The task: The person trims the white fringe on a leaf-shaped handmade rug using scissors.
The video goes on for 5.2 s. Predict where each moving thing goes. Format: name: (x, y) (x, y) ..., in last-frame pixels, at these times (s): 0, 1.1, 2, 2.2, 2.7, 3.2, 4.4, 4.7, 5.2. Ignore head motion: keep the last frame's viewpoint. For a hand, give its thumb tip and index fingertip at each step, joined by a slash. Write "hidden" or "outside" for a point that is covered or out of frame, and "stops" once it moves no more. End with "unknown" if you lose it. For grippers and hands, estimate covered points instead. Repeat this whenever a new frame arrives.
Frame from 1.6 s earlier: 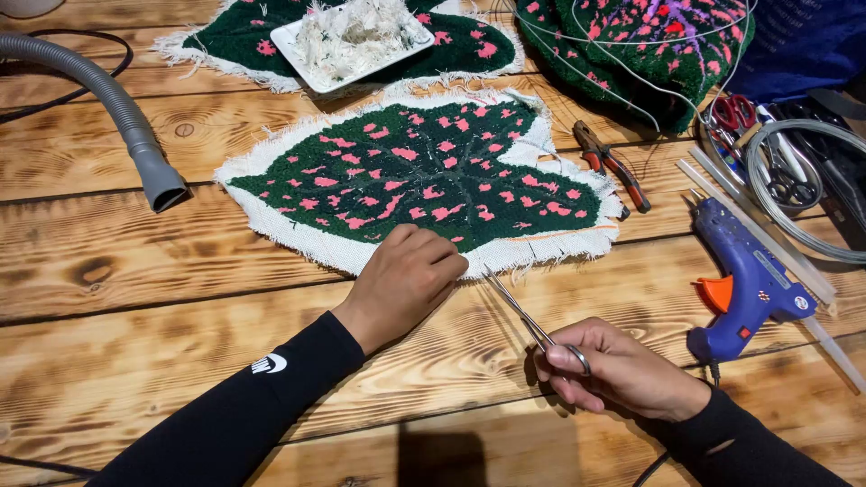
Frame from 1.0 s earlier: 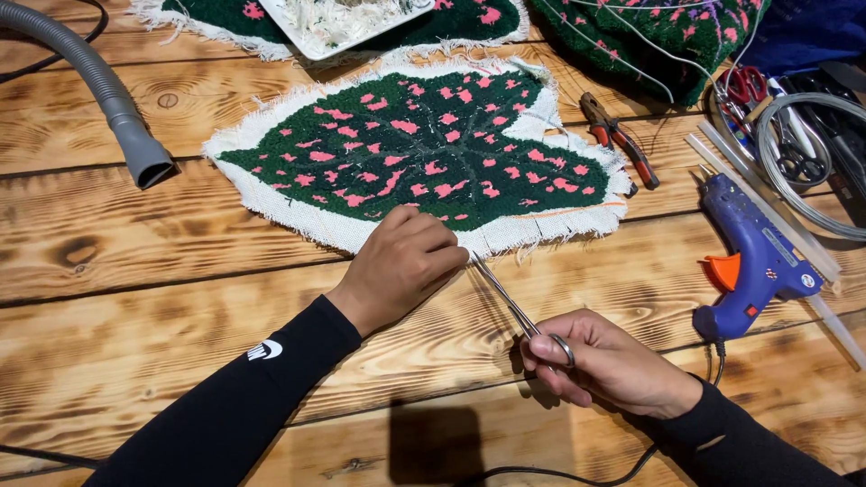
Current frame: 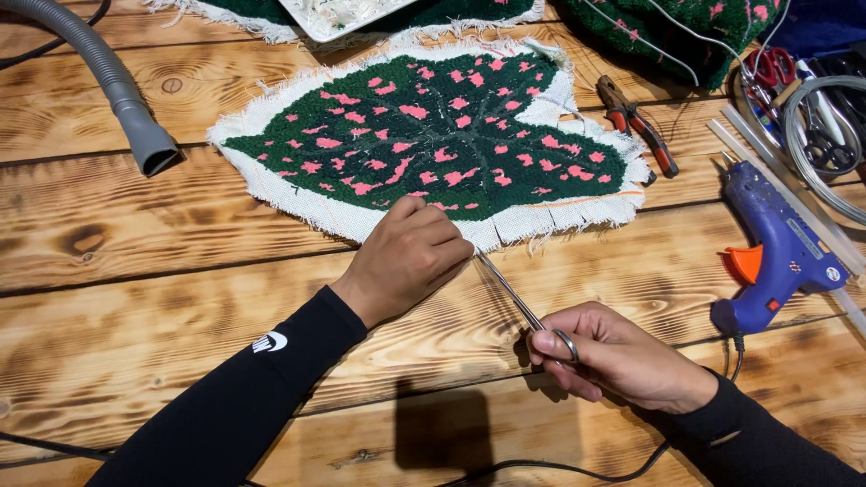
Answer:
silver metal scissors: (525, 310) (513, 303) (511, 295) (511, 298) (507, 288) (508, 286) (504, 285) (515, 289) (542, 297)
left hand: (467, 261)/(462, 256) (469, 260)/(468, 253) (470, 259)/(470, 253) (471, 259)/(469, 254) (471, 259)/(466, 256) (471, 260)/(462, 257) (469, 260)/(460, 254) (446, 255)/(449, 218) (454, 253)/(445, 238)
right hand: (539, 336)/(542, 371) (521, 335)/(547, 370) (515, 323)/(538, 361) (515, 328)/(540, 362) (509, 315)/(532, 354) (513, 309)/(528, 348) (507, 307)/(526, 348) (523, 305)/(532, 346) (560, 321)/(561, 363)

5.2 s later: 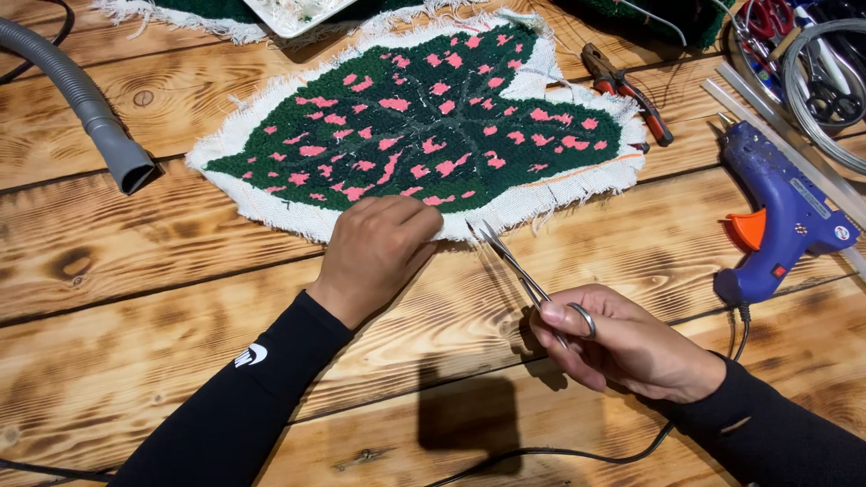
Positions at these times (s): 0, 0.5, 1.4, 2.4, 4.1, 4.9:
silver metal scissors: (530, 284) (520, 303) (504, 293) (501, 288) (491, 276) (519, 285)
left hand: (439, 246)/(428, 232) (454, 256)/(450, 250) (452, 256)/(455, 247) (450, 256)/(445, 252) (454, 258)/(434, 257) (436, 246)/(428, 230)
right hand: (549, 307)/(553, 349) (533, 319)/(546, 362) (510, 322)/(541, 354) (504, 316)/(535, 350) (493, 297)/(517, 333) (531, 304)/(541, 343)

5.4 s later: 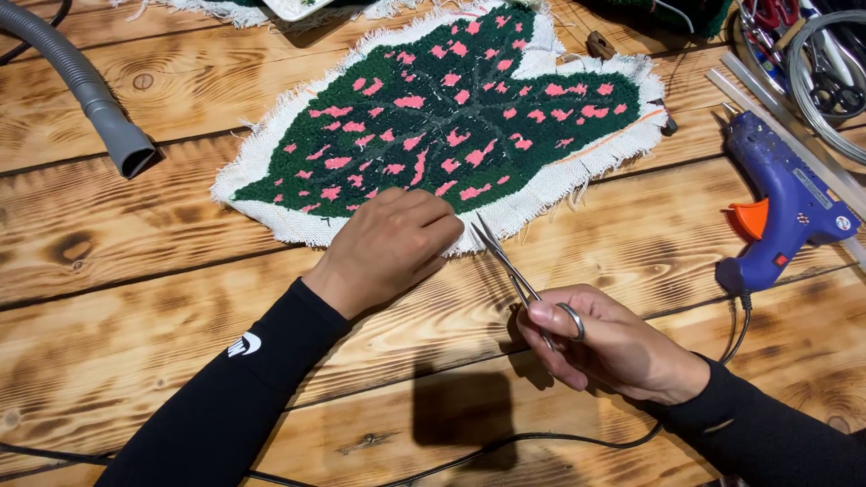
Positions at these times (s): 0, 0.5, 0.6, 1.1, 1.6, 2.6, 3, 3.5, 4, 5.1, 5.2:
silver metal scissors: (524, 284) (515, 299) (516, 299) (512, 296) (511, 293) (498, 284) (498, 284) (494, 281) stops
right hand: (538, 304)/(546, 347) (531, 318)/(539, 362) (531, 319)/(540, 362) (522, 317)/(538, 357) (516, 317)/(530, 356) (501, 309)/(521, 349) (500, 309)/(517, 348) (493, 311)/(516, 345) (495, 303)/(505, 337) (491, 299)/(500, 331) (490, 299)/(499, 331)

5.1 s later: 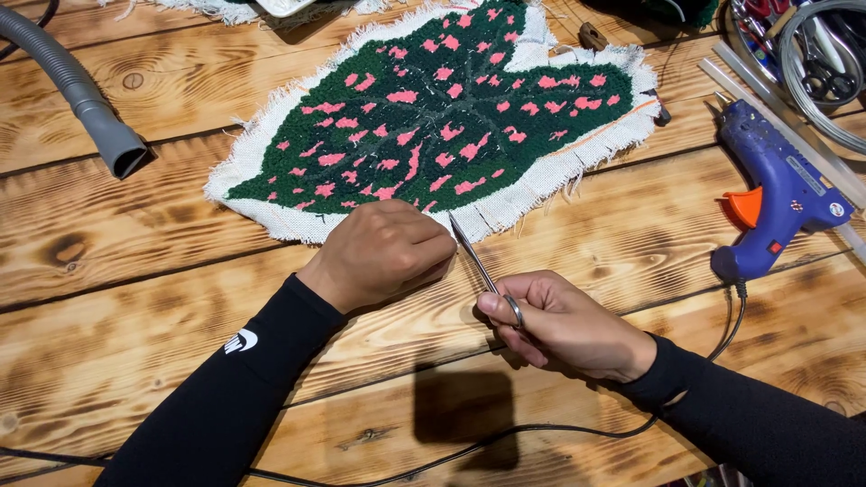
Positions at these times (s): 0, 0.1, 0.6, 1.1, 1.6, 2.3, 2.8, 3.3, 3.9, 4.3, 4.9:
silver metal scissors: (486, 273) (485, 273) (487, 275) (486, 278) (507, 280) (487, 290) (480, 299) (479, 300) (470, 294) (463, 293) (459, 289)
left hand: (448, 259)/(438, 251) (446, 258)/(437, 251) (447, 258)/(433, 253) (442, 253)/(428, 240) (428, 240)/(423, 220) (405, 252)/(414, 222) (418, 250)/(408, 241) (417, 249)/(407, 243) (420, 259)/(417, 244) (417, 262)/(417, 246) (412, 262)/(411, 255)
right hand: (485, 297)/(494, 329) (483, 298)/(493, 329) (487, 299)/(503, 334) (487, 306)/(505, 337) (517, 300)/(532, 339) (499, 305)/(510, 346) (494, 317)/(505, 356) (489, 315)/(500, 355) (472, 308)/(482, 346) (463, 309)/(486, 350) (459, 307)/(480, 348)

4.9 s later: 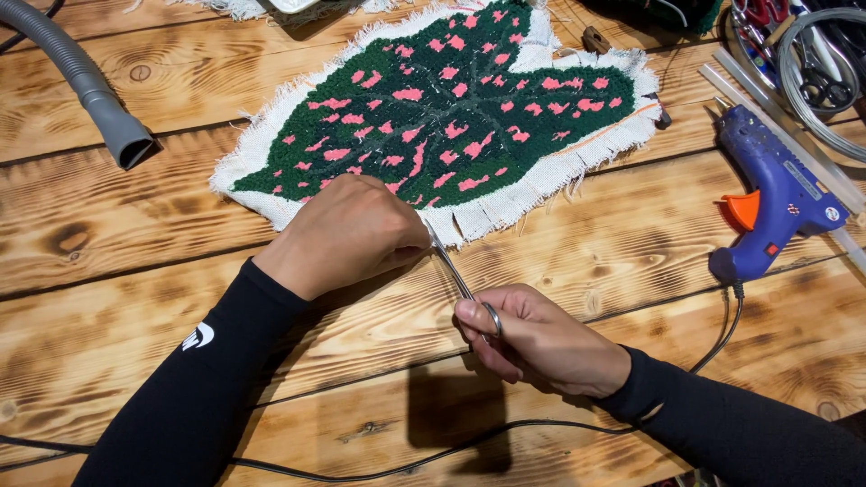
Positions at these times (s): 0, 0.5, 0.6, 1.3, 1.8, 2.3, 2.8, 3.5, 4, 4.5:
silver metal scissors: (463, 285) (460, 284) (463, 285) (457, 277) (456, 279) (453, 276) (455, 277) (456, 277) (453, 275) (488, 275)
left hand: (416, 258)/(415, 250) (413, 255)/(421, 249) (413, 256)/(422, 249) (413, 256)/(405, 254) (414, 257)/(406, 254) (414, 258)/(405, 256) (411, 258)/(401, 255) (409, 260)/(399, 257) (410, 259)/(397, 256) (393, 256)/(395, 199)
right hand: (463, 303)/(483, 345) (458, 308)/(481, 345) (461, 305)/(481, 342) (459, 297)/(477, 336) (455, 301)/(474, 337) (453, 302)/(475, 338) (453, 299)/(474, 335) (456, 298)/(479, 335) (454, 302)/(475, 336) (497, 290)/(509, 331)

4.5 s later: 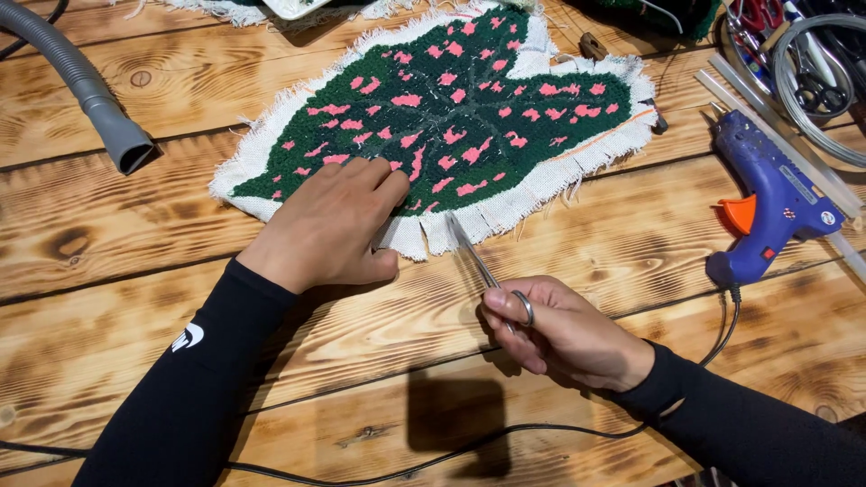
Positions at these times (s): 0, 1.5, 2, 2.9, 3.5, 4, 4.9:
green and pink leaf-shaped rug with white fringe: (433, 126) (409, 127) (403, 125) (405, 124) (405, 120) stops
silver metal scissors: (487, 275) (502, 273) (494, 291) (483, 284) (480, 283) (471, 286) (466, 282)
left hand: (392, 257)/(394, 200) (412, 242)/(417, 222) (421, 248)/(412, 240) (422, 251)/(411, 244) (418, 250)/(420, 243) (415, 254)/(413, 245) (413, 256)/(417, 244)
right hand: (496, 289)/(508, 330) (502, 301)/(522, 332) (510, 307)/(521, 348) (492, 297)/(507, 336) (487, 298)/(505, 335) (475, 308)/(495, 339) (467, 309)/(491, 340)

